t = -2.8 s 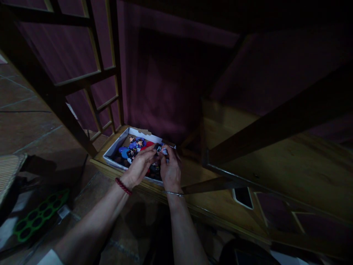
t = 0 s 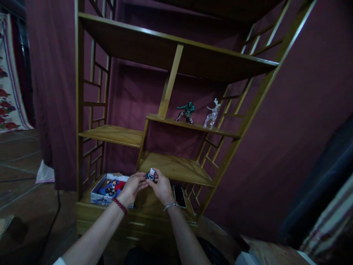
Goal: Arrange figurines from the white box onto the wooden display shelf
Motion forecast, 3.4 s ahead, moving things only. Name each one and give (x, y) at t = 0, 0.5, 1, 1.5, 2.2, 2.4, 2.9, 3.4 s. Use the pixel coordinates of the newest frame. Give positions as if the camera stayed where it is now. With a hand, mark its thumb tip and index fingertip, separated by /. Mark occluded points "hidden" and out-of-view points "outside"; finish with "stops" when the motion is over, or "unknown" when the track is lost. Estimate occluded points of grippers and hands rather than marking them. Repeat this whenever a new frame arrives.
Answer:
small white figurine on dark round base: (151, 174) (158, 158) (155, 153) stops
left hand: (146, 179)/(146, 174) (156, 162)/(156, 159) (155, 160)/(155, 155) (155, 160)/(153, 154) (152, 164)/(156, 158) (154, 165)/(156, 159) stops
right hand: (149, 180)/(151, 169) (156, 163)/(156, 155) (153, 159)/(154, 149) (153, 159)/(153, 150) (153, 156)/(152, 152) stops

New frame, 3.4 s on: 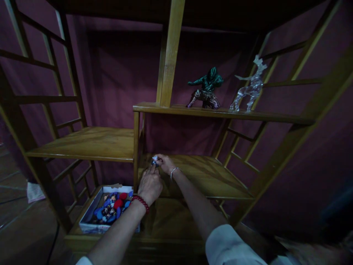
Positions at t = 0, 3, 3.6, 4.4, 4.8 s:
left hand: (159, 176)/(160, 170) (114, 206)/(118, 202) (99, 238)/(103, 234) (103, 209)/(107, 203) (99, 212)/(105, 203)

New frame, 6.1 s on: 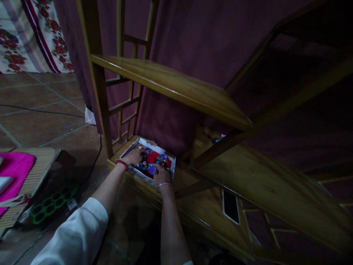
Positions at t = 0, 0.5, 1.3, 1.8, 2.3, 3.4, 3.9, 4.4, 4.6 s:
left hand: (141, 156)/(148, 152) (140, 160)/(146, 157) (140, 164)/(144, 154) (142, 162)/(142, 160) (141, 162)/(146, 161) (146, 160)/(151, 160) (136, 161)/(139, 158) (139, 160)/(142, 157) (139, 160)/(143, 160)
right hand: (156, 172)/(152, 165) (153, 168)/(150, 163) (149, 170)/(149, 163) (149, 169)/(148, 164) (150, 167)/(149, 161) (158, 166)/(158, 160) (158, 169)/(157, 164) stops

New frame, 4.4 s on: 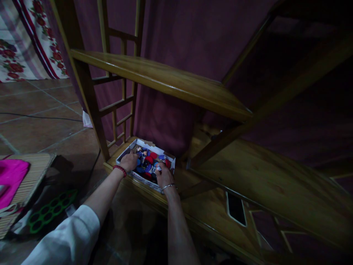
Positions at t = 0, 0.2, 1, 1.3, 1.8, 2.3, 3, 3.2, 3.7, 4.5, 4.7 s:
left hand: (136, 162)/(140, 158) (137, 161)/(140, 161) (145, 166)/(149, 161) (142, 162)/(144, 157) (138, 159)/(143, 155) (135, 157)/(141, 154) (140, 161)/(145, 155) (141, 160)/(146, 154) (142, 159)/(148, 154) (142, 164)/(146, 161) (143, 163)/(145, 161)

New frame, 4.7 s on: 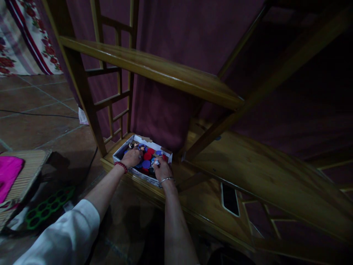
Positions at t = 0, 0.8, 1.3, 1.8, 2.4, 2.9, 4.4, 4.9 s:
small figurine with pale head: (156, 163) (156, 163) (156, 163) (152, 159) (146, 154) (149, 154) (159, 164) (157, 163)
left hand: (140, 158)/(143, 157) (134, 151)/(138, 148) (135, 154)/(141, 151) (133, 158)/(136, 154) (131, 157)/(136, 156) (133, 157)/(136, 159) (145, 161)/(149, 156) (149, 158)/(153, 155)
right hand: (155, 164)/(153, 160) (155, 164)/(153, 160) (155, 163)/(153, 160) (151, 160)/(149, 157) (145, 154)/(144, 152) (148, 155)/(148, 152) (157, 164)/(155, 160) (156, 164)/(154, 160)

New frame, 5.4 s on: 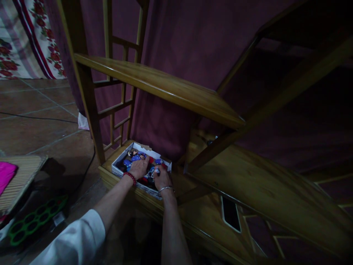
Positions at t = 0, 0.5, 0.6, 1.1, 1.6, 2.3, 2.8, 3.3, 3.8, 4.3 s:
left hand: (147, 168)/(149, 160) (143, 166)/(147, 160) (143, 166)/(147, 159) (146, 167)/(152, 158) (144, 163)/(149, 153) (137, 165)/(140, 161) (135, 164)/(136, 161) (143, 162)/(142, 158) stops

